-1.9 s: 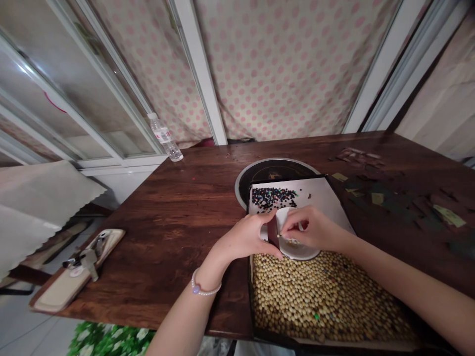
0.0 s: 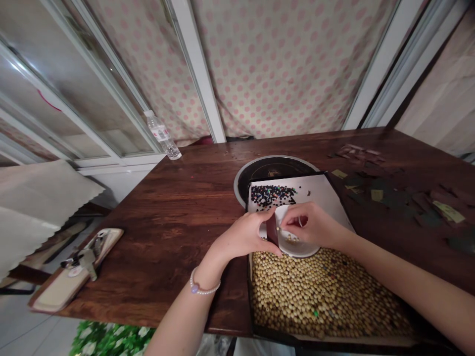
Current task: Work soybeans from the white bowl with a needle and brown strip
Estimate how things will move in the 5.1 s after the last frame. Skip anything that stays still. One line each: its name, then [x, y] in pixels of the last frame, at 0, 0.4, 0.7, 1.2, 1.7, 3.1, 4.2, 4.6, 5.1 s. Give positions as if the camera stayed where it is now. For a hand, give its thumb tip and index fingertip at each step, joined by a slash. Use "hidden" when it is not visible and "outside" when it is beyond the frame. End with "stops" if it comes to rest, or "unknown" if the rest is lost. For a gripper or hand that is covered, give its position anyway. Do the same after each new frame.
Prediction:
thin metal needle: [280, 227] [280, 225] [278, 224] [278, 231] [280, 236] [299, 220] stops
pale yellow soybean: [278, 228] [278, 226] [276, 224] [276, 231] [278, 237] [296, 220] stops
right hand: [286, 225]/[282, 231] [286, 224]/[282, 228] [284, 223]/[280, 225] [284, 228]/[282, 231] [285, 231]/[283, 236] [301, 218]/[301, 222] stops

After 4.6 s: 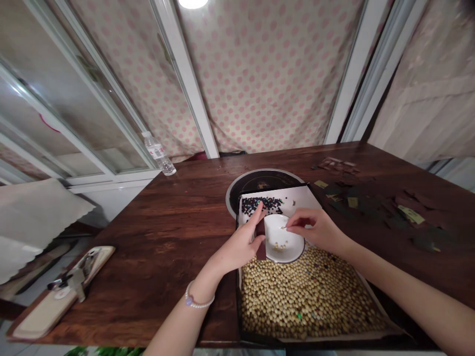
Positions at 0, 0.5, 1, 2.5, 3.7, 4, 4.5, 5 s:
brown sandpaper strip: [260, 235] [264, 237] [266, 237] [265, 239] [277, 233] stops
left hand: [264, 238]/[261, 201] [272, 244]/[265, 201] [275, 241]/[262, 199] [265, 238]/[264, 200] [282, 257]/[273, 203] [282, 241]/[281, 229] [276, 236]/[278, 236] [282, 259]/[281, 254]

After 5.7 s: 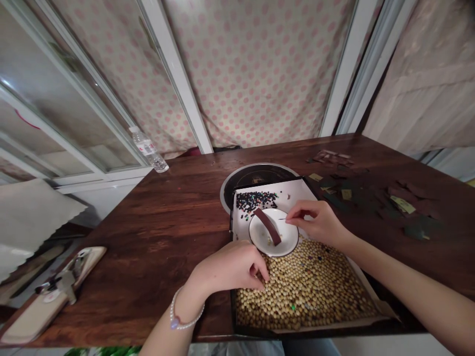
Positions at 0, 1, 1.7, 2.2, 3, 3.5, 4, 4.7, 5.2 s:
thin metal needle: [283, 220] [283, 221] [281, 231] [282, 231] [284, 233] [283, 233] [282, 235] [281, 215] [279, 217]
pale yellow soybean: hidden [272, 255] [277, 232] [279, 232] [281, 234] [281, 233] [281, 235] [277, 214] [275, 217]
left hand: [263, 291]/[269, 287] [274, 259]/[274, 260] [278, 235]/[278, 231] [279, 237]/[278, 233] [281, 238]/[281, 235] [281, 239]/[282, 234] [281, 239]/[282, 237] [270, 234]/[266, 242] [259, 230]/[269, 230]
right hand: [287, 219]/[288, 223] [287, 221]/[287, 224] [294, 233]/[286, 235] [294, 232]/[285, 234] [296, 236]/[288, 235] [291, 235]/[287, 237] [288, 235]/[284, 238] [289, 218]/[285, 219] [289, 221]/[283, 221]

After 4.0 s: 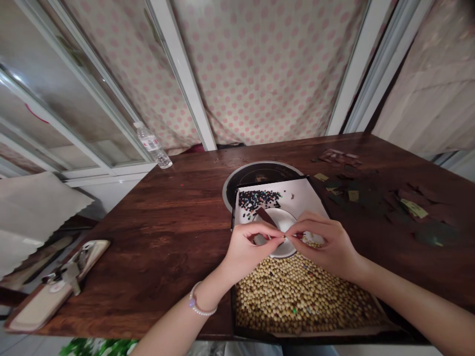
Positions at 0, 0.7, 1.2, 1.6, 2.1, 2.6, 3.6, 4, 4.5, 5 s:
brown sandpaper strip: [269, 221] [273, 230] [273, 223] [269, 233] [260, 240] [258, 241] [260, 239] [260, 236] [257, 236] [254, 239]
thin metal needle: [285, 236] [284, 215] [282, 218] [280, 225] [276, 238] [276, 236] [273, 243] [273, 243] [269, 242] [267, 234]
pale yellow soybean: [284, 236] [281, 214] [278, 218] [277, 226] [273, 238] [272, 238] [269, 245] [269, 244] [264, 243] [263, 234]
left hand: [283, 240]/[285, 238] [273, 234]/[268, 242] [261, 230]/[271, 230] [257, 227]/[267, 229] [254, 225]/[262, 233] [252, 238]/[258, 236] [271, 259]/[267, 230] [269, 253]/[268, 222] [265, 255]/[264, 217] [265, 263]/[265, 220]
right hand: [292, 237]/[287, 239] [293, 219]/[288, 220] [293, 222]/[287, 222] [288, 228]/[283, 230] [285, 239]/[281, 243] [284, 238]/[280, 244] [281, 242]/[277, 246] [280, 242]/[277, 247] [275, 242]/[272, 247] [274, 239]/[271, 244]

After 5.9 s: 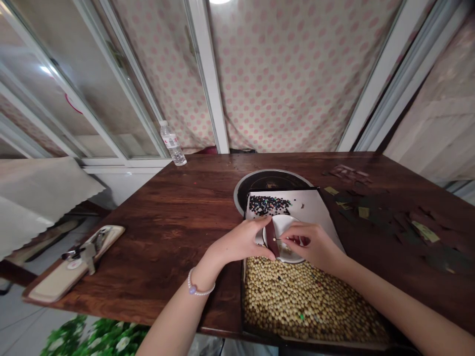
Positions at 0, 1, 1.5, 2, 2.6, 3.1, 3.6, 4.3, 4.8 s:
thin metal needle: [278, 238] [279, 248] [278, 234] [279, 230] [278, 233] [280, 234] [278, 240] stops
pale yellow soybean: [275, 238] [276, 249] [274, 234] [276, 230] [274, 233] [276, 235] stops
right hand: [285, 241]/[281, 247] [286, 249]/[283, 255] [285, 240]/[282, 246] [287, 235]/[282, 241] [285, 239]/[281, 245] [285, 233]/[282, 234] [285, 237]/[282, 239] [285, 238]/[285, 242] [288, 239]/[288, 247]

